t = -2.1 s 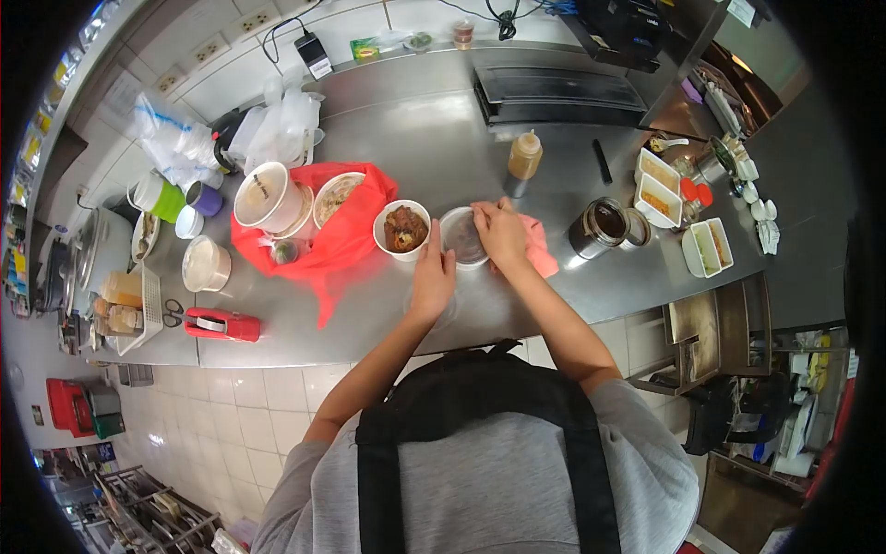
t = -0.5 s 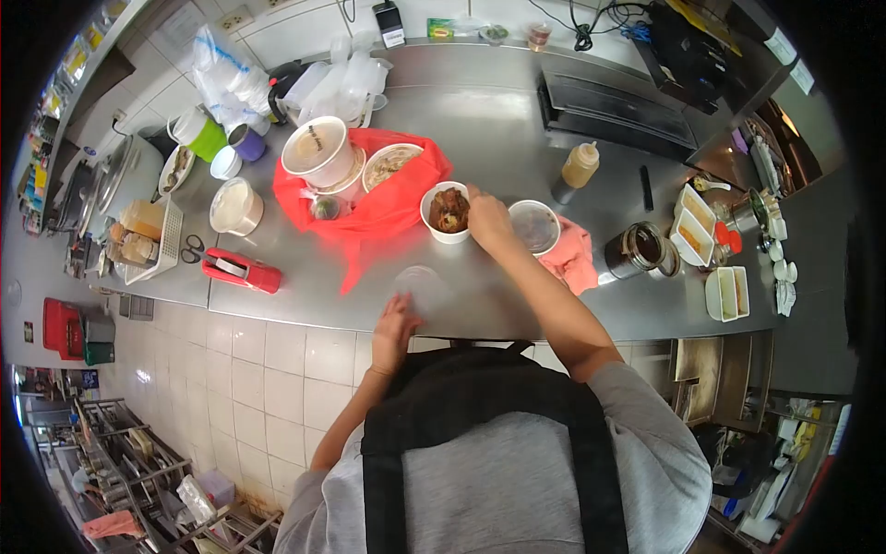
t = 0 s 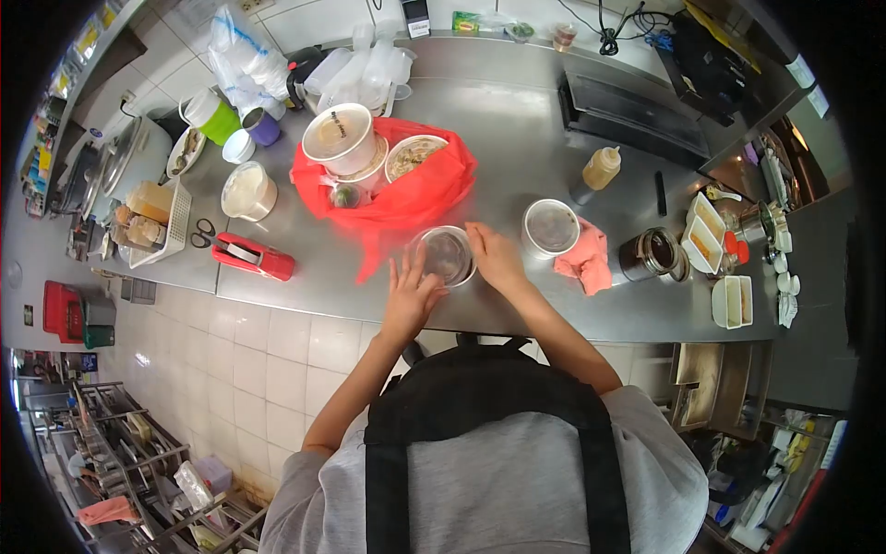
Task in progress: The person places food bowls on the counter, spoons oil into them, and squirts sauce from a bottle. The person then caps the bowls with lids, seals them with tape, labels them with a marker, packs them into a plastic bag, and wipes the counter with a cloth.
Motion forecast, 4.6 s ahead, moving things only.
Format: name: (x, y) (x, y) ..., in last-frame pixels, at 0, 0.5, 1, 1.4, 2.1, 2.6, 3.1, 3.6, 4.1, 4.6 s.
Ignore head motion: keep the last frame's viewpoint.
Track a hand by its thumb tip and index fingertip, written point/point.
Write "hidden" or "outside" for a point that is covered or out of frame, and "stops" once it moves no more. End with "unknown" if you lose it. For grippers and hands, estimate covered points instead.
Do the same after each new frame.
white paper food bowl: (446, 256) (446, 254) (446, 256) (446, 256) (444, 257) (440, 268) (435, 273) stops
clear round plastic lid: (442, 258) (447, 255) (451, 256) (451, 255) (449, 257) (444, 268) (439, 273) stops
left hand: (444, 292)/(436, 281) (457, 288)/(434, 234) (460, 289)/(433, 236) (454, 287)/(433, 236) (448, 295)/(433, 242) (429, 264)/(421, 237) (442, 257)/(444, 238) (438, 258)/(445, 250) (434, 247)/(441, 250) (422, 238)/(447, 245)
right hand: (469, 233)/(468, 228) (465, 237)/(462, 226) (466, 241)/(463, 226) (470, 241)/(480, 225) (458, 271)/(478, 236) (468, 270)/(474, 261) (461, 261)/(465, 253) (459, 262)/(460, 252) stops

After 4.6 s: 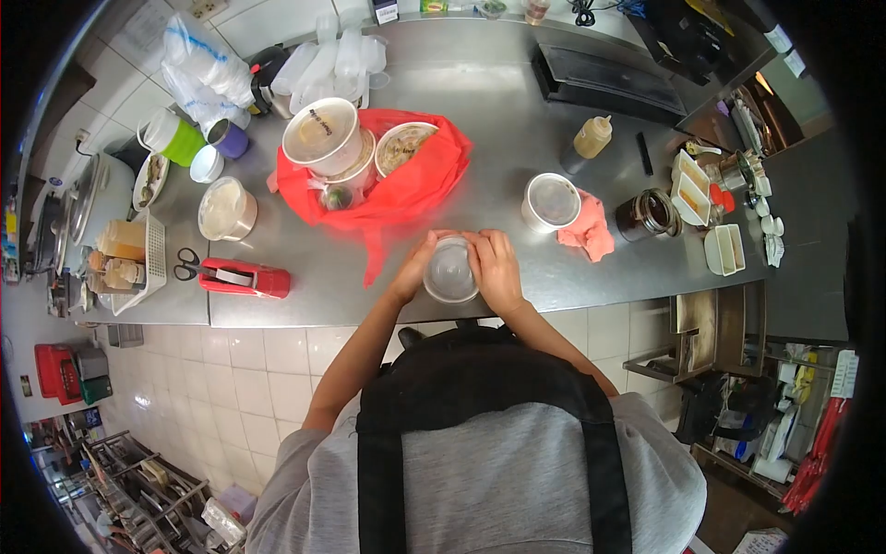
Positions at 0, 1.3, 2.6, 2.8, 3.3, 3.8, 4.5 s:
white paper food bowl: (453, 269) (451, 265) (460, 271) (458, 274) (455, 277) (410, 292) (410, 292)
clear round plastic lid: (453, 269) (451, 265) (460, 271) (458, 274) (455, 275) (410, 292) (410, 292)
left hand: (431, 230)/(455, 233) (434, 245)/(440, 234) (436, 260)/(452, 237) (435, 259)/(451, 235) (428, 250)/(433, 229) (308, 294)/(310, 282) (246, 288)/(271, 283)
right hand: (472, 248)/(471, 234) (467, 244)/(464, 236) (471, 245)/(467, 238) (472, 244)/(467, 237) (483, 257)/(480, 242) (290, 284)/(288, 273) (396, 307)/(408, 301)

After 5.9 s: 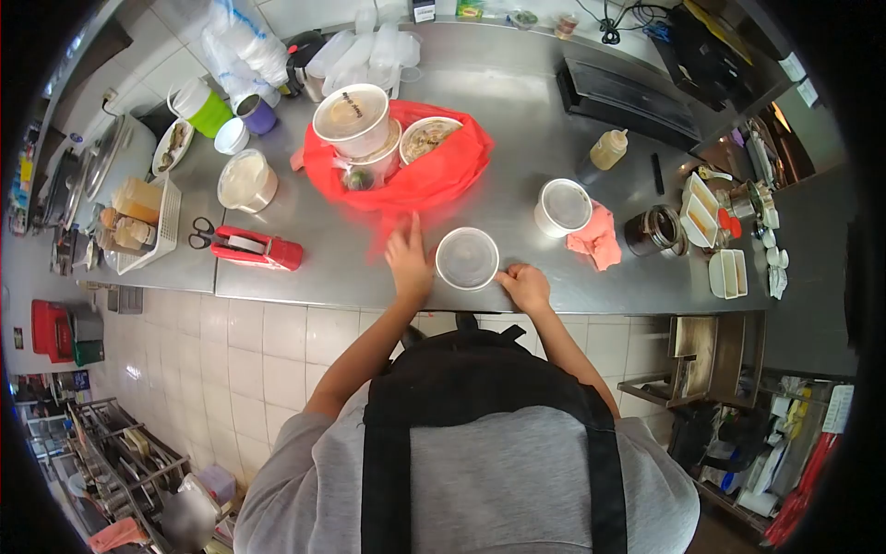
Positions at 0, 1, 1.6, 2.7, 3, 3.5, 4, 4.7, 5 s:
white paper food bowl: (467, 259) (468, 269) (452, 263) (431, 254) (431, 254) (431, 254) (449, 255) (458, 258) (453, 269)
clear round plastic lid: (467, 258) (468, 269) (452, 263) (432, 254) (432, 254) (432, 254) (449, 253) (458, 258) (452, 269)
strip of clear tape: hidden hidden hidden (257, 250) (345, 267) (401, 270) (450, 258) (457, 261) (452, 269)
left hand: (430, 241)/(408, 217) (448, 261)/(447, 250) (428, 262)/(432, 245) (313, 305)/(323, 297) (270, 260)/(287, 258) (326, 235)/(324, 236) (418, 240)/(408, 231) (432, 243)/(434, 249) (421, 252)/(428, 253)
right hand: (493, 274)/(512, 286) (497, 278)/(512, 280) (472, 255)/(475, 242) (255, 254)/(266, 252) (400, 280)/(406, 272) (470, 298)/(478, 308) (475, 270)/(492, 283) (483, 271)/(494, 284) (477, 278)/(497, 288)

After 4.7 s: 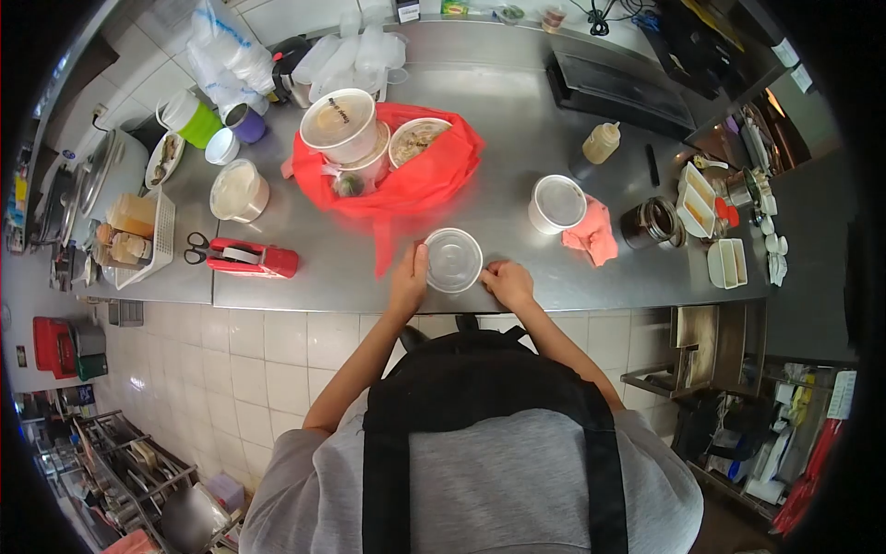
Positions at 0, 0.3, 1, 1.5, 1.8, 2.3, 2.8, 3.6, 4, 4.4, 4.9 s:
white paper food bowl: (451, 260) (446, 272) (418, 271) (490, 194) (492, 188) (485, 203) (497, 220) (510, 241) (468, 219) (470, 303) (481, 300)
clear round plastic lid: (451, 260) (446, 272) (418, 271) (491, 186) (495, 180) (498, 199) (518, 220) (532, 242) (468, 220) (485, 309) (500, 307)
left hand: (424, 247)/(427, 252) (414, 256)/(422, 257) (381, 264)/(401, 252) (408, 252)/(418, 246) (416, 248)/(430, 246) (455, 222)/(446, 205) (459, 247)/(452, 229) (445, 234)/(462, 238) (417, 217)/(426, 209) (409, 230)/(429, 225) (414, 266)/(421, 259)
right hand: (478, 272)/(490, 284) (472, 279)/(493, 289) (435, 268)/(449, 249) (503, 190)/(494, 197) (512, 181)/(502, 193) (522, 202)/(497, 204) (542, 217)/(505, 205) (545, 227)/(514, 215) (485, 213)/(488, 199) (490, 290)/(451, 260) (505, 290)/(466, 254)

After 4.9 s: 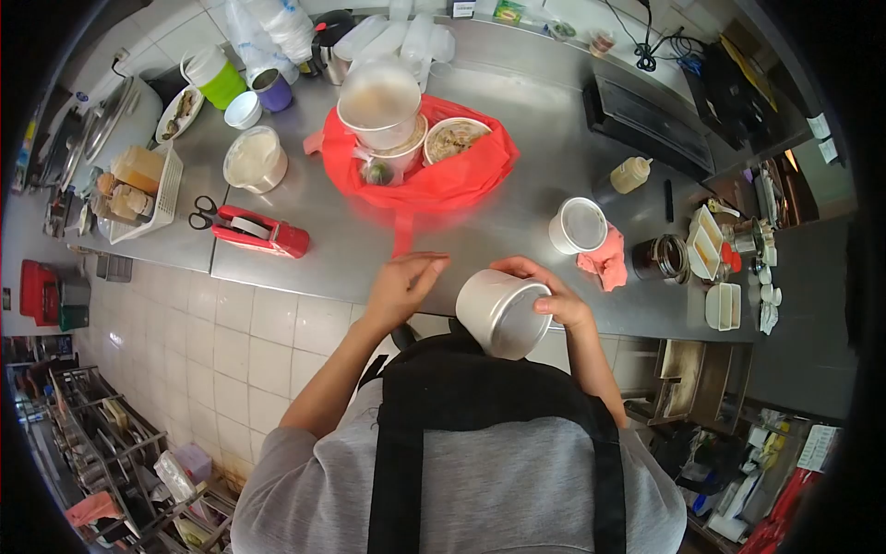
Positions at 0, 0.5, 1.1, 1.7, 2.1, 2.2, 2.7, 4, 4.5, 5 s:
white paper food bowl with lid: (579, 226) (579, 226) (579, 226) (578, 222) (440, 268) (409, 254) (377, 260) (396, 237) (391, 237) (409, 250)
white paper food bowl: (503, 312) (499, 313) (513, 229) (515, 194) stops
clear round plastic lid: (522, 321) (513, 320) (517, 224) (518, 190) stops
strip of clear tape: hidden hidden hidden hidden hidden hidden (261, 234) (395, 239) (392, 239) (413, 248)
left hand: (444, 269)/(449, 262) (473, 260)/(478, 279) (446, 224)/(460, 221) (392, 251)/(408, 256) (358, 273)/(377, 275) (347, 279)/(365, 279) (287, 278)/(310, 270) (368, 233)/(340, 216) (347, 227)/(363, 237) (378, 237)/(385, 236)
right hand: (537, 308)/(496, 265) (527, 305)/(499, 265) (538, 228)/(524, 234) (556, 223)/(579, 195) (427, 296)/(419, 256) (396, 287)/(386, 248) (260, 234)/(273, 230) (423, 248)/(444, 249) (424, 250)/(447, 252) (432, 257)/(450, 253)

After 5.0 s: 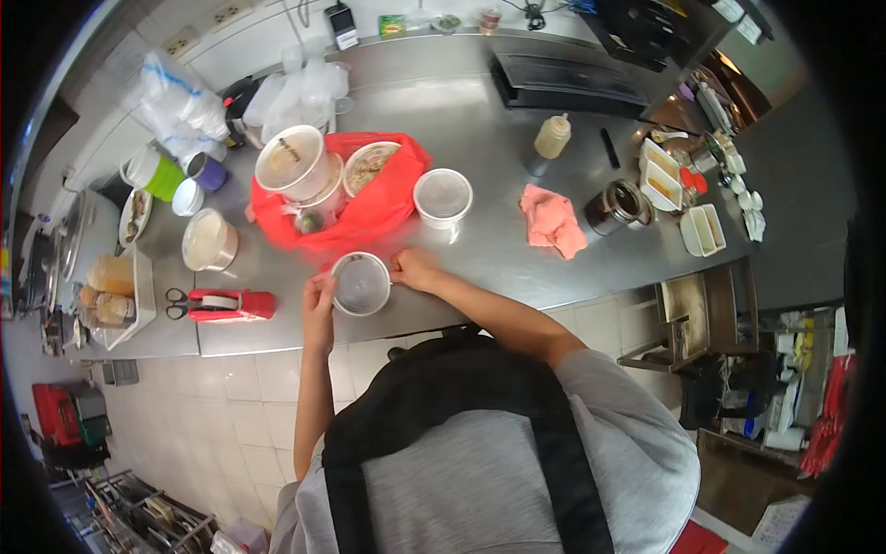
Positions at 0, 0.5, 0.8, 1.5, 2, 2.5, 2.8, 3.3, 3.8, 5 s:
white paper food bowl with lid: (361, 283) (346, 289) (359, 287) (359, 284) (359, 284) (359, 284) (362, 281) (381, 287) (381, 284) (369, 286)
strip of clear tape: hidden hidden hidden (238, 305) (288, 304) (325, 301) (364, 290) (379, 291) (381, 288) hidden
left hand: (323, 280)/(331, 277) (298, 293)/(325, 273) (316, 299)/(331, 283) (269, 355)/(282, 345) (234, 307)/(254, 303) (252, 291)/(258, 297) (327, 288)/(325, 294) (343, 290)/(305, 283) (355, 279)/(350, 282) (335, 290)/(359, 271)
right hand: (383, 282)/(401, 273) (405, 271)/(421, 253) (368, 274)/(374, 262) (228, 293)/(240, 288) (352, 295)/(362, 292) (400, 297)/(418, 302) (397, 294)/(424, 295) (403, 302)/(429, 298) (406, 302)/(430, 298) (437, 270)/(456, 259)

